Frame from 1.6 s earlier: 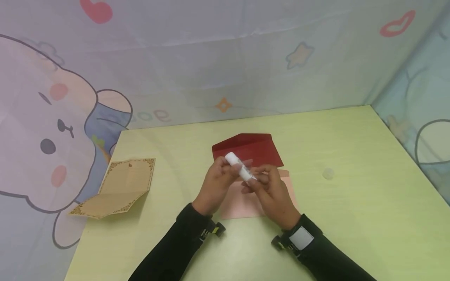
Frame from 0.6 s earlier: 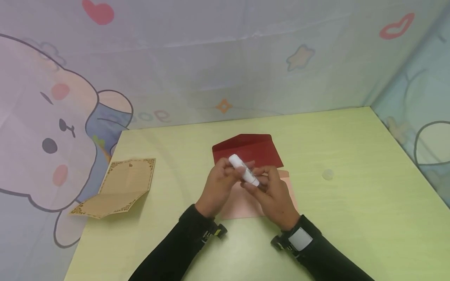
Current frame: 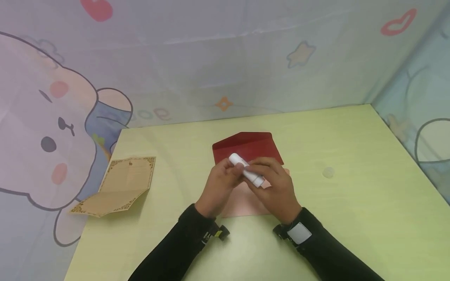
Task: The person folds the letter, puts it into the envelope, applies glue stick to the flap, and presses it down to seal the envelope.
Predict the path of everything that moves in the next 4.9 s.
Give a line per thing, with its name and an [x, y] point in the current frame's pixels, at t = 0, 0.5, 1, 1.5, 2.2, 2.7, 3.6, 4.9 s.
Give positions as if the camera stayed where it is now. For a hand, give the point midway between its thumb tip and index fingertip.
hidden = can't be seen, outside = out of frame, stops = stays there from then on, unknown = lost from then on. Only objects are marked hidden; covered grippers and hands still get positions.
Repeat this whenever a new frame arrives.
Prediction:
white glue stick: [246, 170] [270, 151] [252, 176] [252, 177] [264, 172] [251, 174] [258, 174] [257, 176]
left hand: [250, 163] [244, 187] [239, 200] [239, 204] stops
right hand: [252, 171] [274, 151] [255, 177] [254, 180] [265, 175] [256, 176] [261, 177] [259, 179]

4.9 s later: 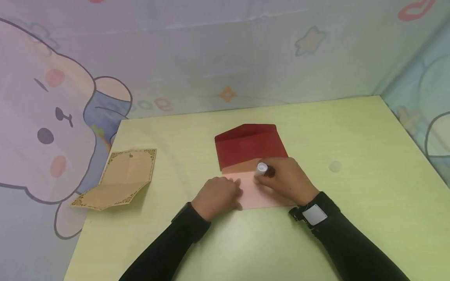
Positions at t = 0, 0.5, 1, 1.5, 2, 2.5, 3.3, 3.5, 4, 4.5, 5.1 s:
white glue stick: [261, 170] [272, 169] [275, 158] [254, 155] [245, 158] [244, 159] [247, 159] [246, 160] [247, 159] [244, 158] [238, 157]
left hand: [244, 197] [243, 198] [242, 194] [260, 155] [255, 152] [252, 156] [253, 157] [253, 156] [253, 157] [253, 155] [249, 153]
right hand: [263, 174] [271, 172] [278, 156] [264, 154] [251, 169] [251, 170] [253, 168] [252, 170] [255, 172] [250, 170] [323, 152]

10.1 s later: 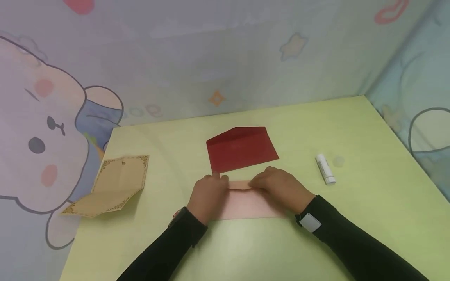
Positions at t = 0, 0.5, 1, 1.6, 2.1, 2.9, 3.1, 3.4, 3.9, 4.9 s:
red envelope: [241, 149] [241, 149] [241, 149] [241, 149] [241, 149] [241, 149] [241, 149] [241, 149] [242, 148] [234, 143]
left hand: [227, 185] [244, 189] [246, 189] [244, 191] [244, 191] [244, 191] [244, 190] [241, 190] [230, 162] [228, 159]
right hand: [259, 186] [256, 186] [258, 187] [254, 190] [257, 189] [254, 188] [252, 189] [252, 186] [271, 186] [265, 208]

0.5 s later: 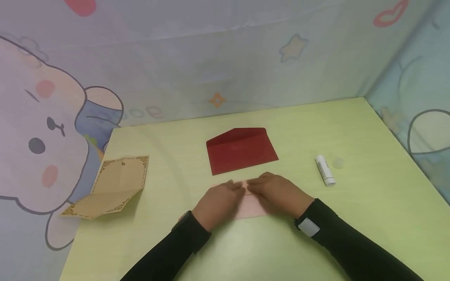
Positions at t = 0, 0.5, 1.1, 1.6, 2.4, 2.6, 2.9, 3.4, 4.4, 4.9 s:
red envelope: [241, 151] [241, 151] [241, 151] [241, 151] [241, 151] [241, 151] [241, 151] [242, 149] [234, 144] hidden
left hand: [244, 190] [246, 190] [244, 192] [244, 192] [244, 192] [244, 191] [241, 191] [230, 163] [227, 160] unknown
right hand: [256, 187] [257, 188] [254, 191] [257, 190] [253, 189] [252, 190] [252, 187] [271, 187] [264, 209] unknown

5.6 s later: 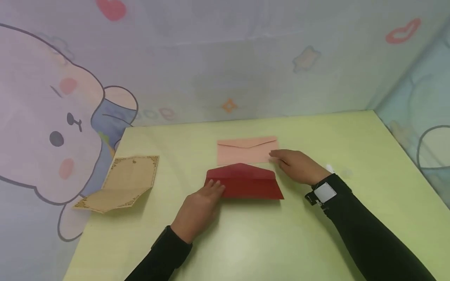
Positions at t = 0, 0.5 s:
red envelope: [243, 182] [255, 192]
left hand: [226, 189] [236, 204]
right hand: [272, 158] [278, 179]

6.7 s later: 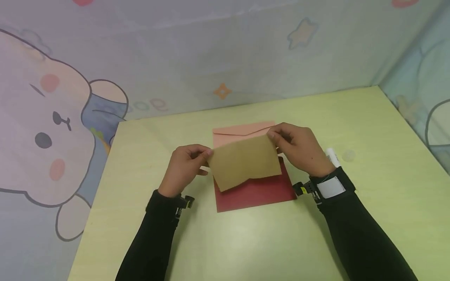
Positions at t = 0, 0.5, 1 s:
tan letter paper with ornate border: [245, 162] [251, 188] [243, 152]
left hand: [221, 153] [241, 173] [226, 152]
right hand: [271, 138] [253, 154] [260, 146]

